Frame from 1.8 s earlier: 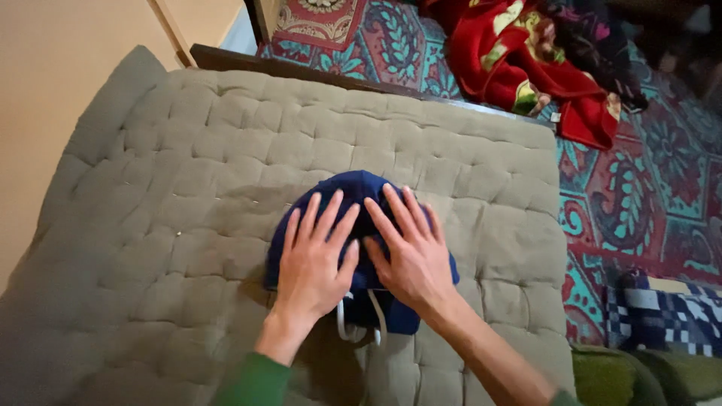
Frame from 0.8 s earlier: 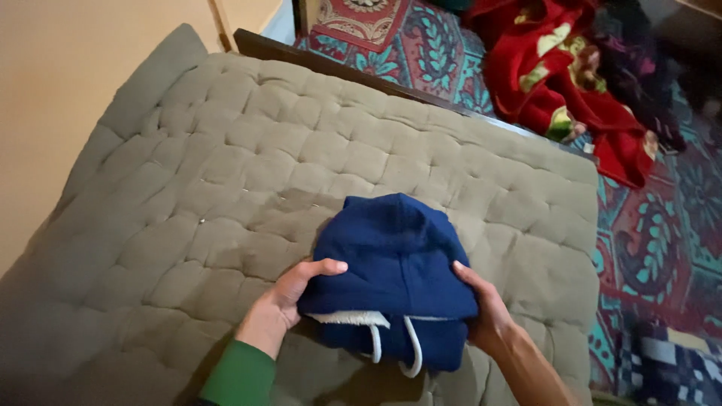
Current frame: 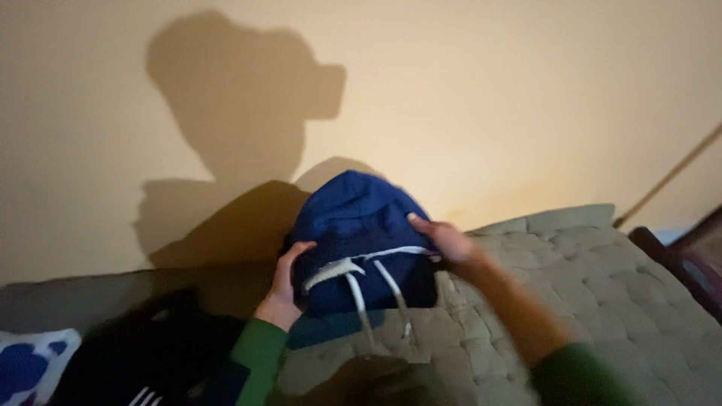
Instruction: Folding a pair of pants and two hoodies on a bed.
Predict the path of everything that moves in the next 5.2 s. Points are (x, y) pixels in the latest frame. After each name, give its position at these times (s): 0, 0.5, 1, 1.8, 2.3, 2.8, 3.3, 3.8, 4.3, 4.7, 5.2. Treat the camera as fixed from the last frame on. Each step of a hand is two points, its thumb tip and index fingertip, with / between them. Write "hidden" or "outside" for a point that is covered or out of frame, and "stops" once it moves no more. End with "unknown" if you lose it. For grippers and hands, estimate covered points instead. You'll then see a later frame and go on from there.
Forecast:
blue hoodie with white drawstrings: (361, 246) (333, 256) (334, 263) stops
dark navy hoodie with white stripes: (152, 355) (152, 355) (152, 355) (152, 355) (152, 355) (152, 355) (172, 385) outside (201, 207) hidden outside
left hand: (319, 238)/(323, 246) (303, 240)/(305, 247) (321, 247)/(316, 225) (290, 219)/(290, 229) (200, 227)/(204, 230) (156, 405)/(113, 405) (184, 395)/(181, 399) outside outside unknown
right hand: (413, 219)/(414, 227) (376, 233)/(385, 244) (341, 243)/(345, 224) (213, 316)/(244, 343) outside (230, 362)/(238, 346) (234, 381)/(240, 368) outside (270, 246)/(264, 228) unknown

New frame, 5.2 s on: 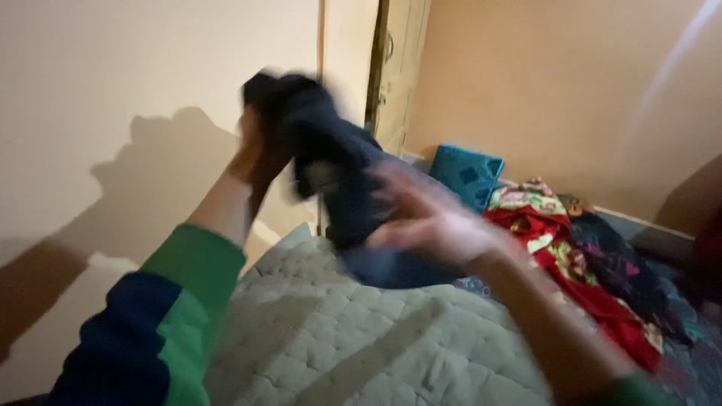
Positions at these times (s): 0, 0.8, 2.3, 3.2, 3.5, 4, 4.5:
dark navy hoodie with white stripes: (344, 186) (335, 290) (317, 277) (356, 372) (373, 252) (363, 231) (350, 328)
left hand: (257, 129)/(262, 134) (343, 347)/(346, 359) (271, 298)/(275, 288) (271, 333)/(275, 325) (286, 191)/(286, 198) (261, 234)/(265, 220) (272, 393)/outside
right hand: (365, 247)/(351, 185) (393, 346)/(400, 349) (397, 280)/(397, 285) (489, 352)/(487, 360) (528, 222)/(522, 220) (493, 283)/(510, 289) outside

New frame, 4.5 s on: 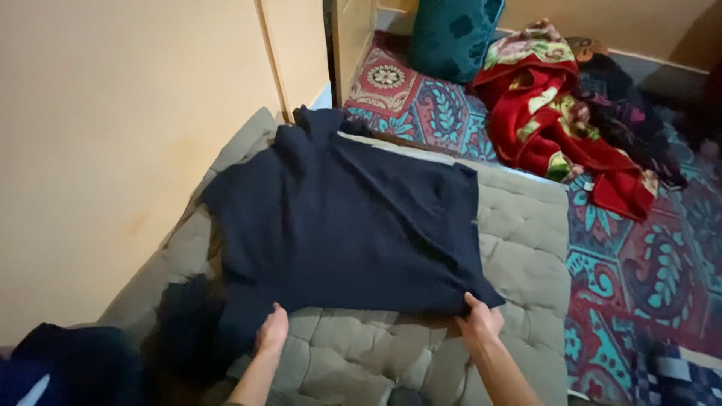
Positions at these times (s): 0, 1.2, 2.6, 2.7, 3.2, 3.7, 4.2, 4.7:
dark navy hoodie with white stripes: (344, 231) (359, 227) (327, 197) (327, 197) (335, 225) (332, 236) (341, 237) (341, 237)
left hand: (274, 305)/(276, 321) (353, 228)/(344, 208) (353, 224)/(342, 201) (348, 221)/(341, 201) (253, 187)/(239, 186) (208, 197)/(199, 196) (278, 176)/(275, 163) (313, 187)/(310, 168)
right hand: (467, 294)/(479, 299) (466, 181)/(474, 189) (378, 177)/(378, 163) (349, 185)/(342, 173) (326, 188)/(324, 170) (327, 190)/(325, 171) (328, 188)/(331, 166) (328, 187)/(330, 166)

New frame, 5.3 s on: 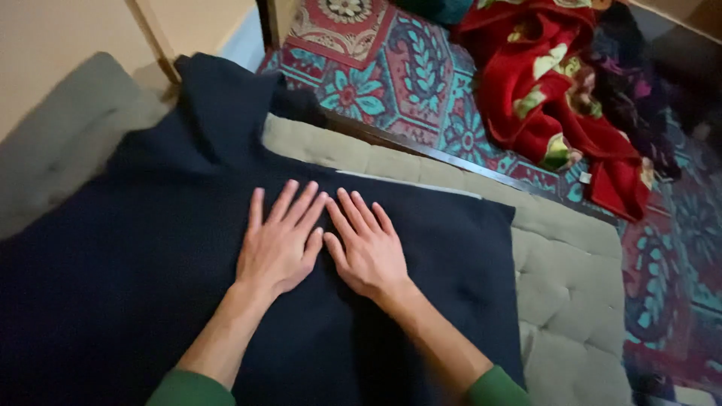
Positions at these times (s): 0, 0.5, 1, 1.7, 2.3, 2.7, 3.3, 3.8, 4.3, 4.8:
dark navy hoodie with white stripes: (276, 282) (276, 282) (276, 282) (276, 282) (276, 282) (268, 337) (261, 306) (268, 329) (224, 372) (183, 398)
left hand: (317, 232)/(322, 195) (314, 224)/(314, 187) outside/(293, 385) outside outside outside (191, 376)/(195, 347) outside/(286, 365) outside outside/(88, 388)
right hand: (331, 237)/(332, 200) (425, 249)/(440, 216) outside/(517, 385) outside outside outside (506, 380)/(499, 351) (438, 405)/(460, 360) outside/(416, 343) outside

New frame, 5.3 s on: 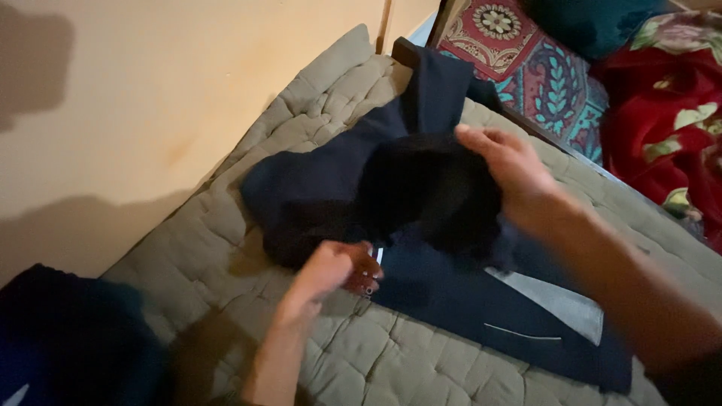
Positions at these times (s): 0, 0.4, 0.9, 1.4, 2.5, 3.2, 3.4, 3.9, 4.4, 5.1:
dark navy hoodie with white stripes: (417, 231) (417, 229) (422, 234) (432, 232) (423, 229) (440, 232) stops
left hand: (366, 254)/(374, 265) (297, 217)/(327, 216) (317, 235)/(320, 230) (339, 231)/(338, 234) (334, 227)/(333, 228) (392, 274)/(388, 271) (428, 286)/(430, 254) (429, 292)/(426, 256) (443, 306)/(449, 271) (382, 229)/(379, 207)
right hand: (456, 136)/(458, 141) (524, 188)/(493, 144) (564, 325)/(574, 297) (593, 290)/(585, 285) (609, 345)/(607, 343) (548, 304)/(533, 294) (465, 306)/(477, 269) (513, 339)/(518, 330) (516, 355)/(509, 348) (513, 294)/(526, 267)

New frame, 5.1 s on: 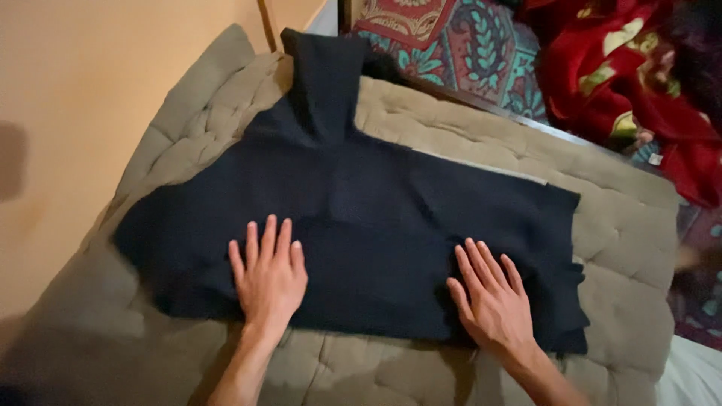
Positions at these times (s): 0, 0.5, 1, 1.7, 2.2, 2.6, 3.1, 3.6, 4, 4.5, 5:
dark navy hoodie with white stripes: (344, 237) (362, 235) (385, 235) (356, 294) (335, 273) (335, 273) (335, 273) (318, 268) (314, 279) (325, 276) (340, 283)
left hand: (295, 245)/(288, 221) (371, 161)/(384, 135) (333, 142)/(324, 137) (287, 321)/(300, 310) (379, 273)/(383, 245) (371, 276)/(370, 239) (273, 220)/(258, 188) (247, 253)/(249, 234) (187, 303)/(193, 296) (220, 277)/(233, 270) (230, 262)/(246, 283)
right hand: (451, 278)/(459, 246) (535, 192)/(532, 182) (561, 193)/(558, 186) (560, 348)/(540, 332) (452, 266)/(450, 242) (496, 291)/(523, 258) (365, 234)/(372, 214) (299, 314)/(292, 283) (299, 275)/(298, 261) (310, 317)/(310, 297) (486, 319)/(480, 287)

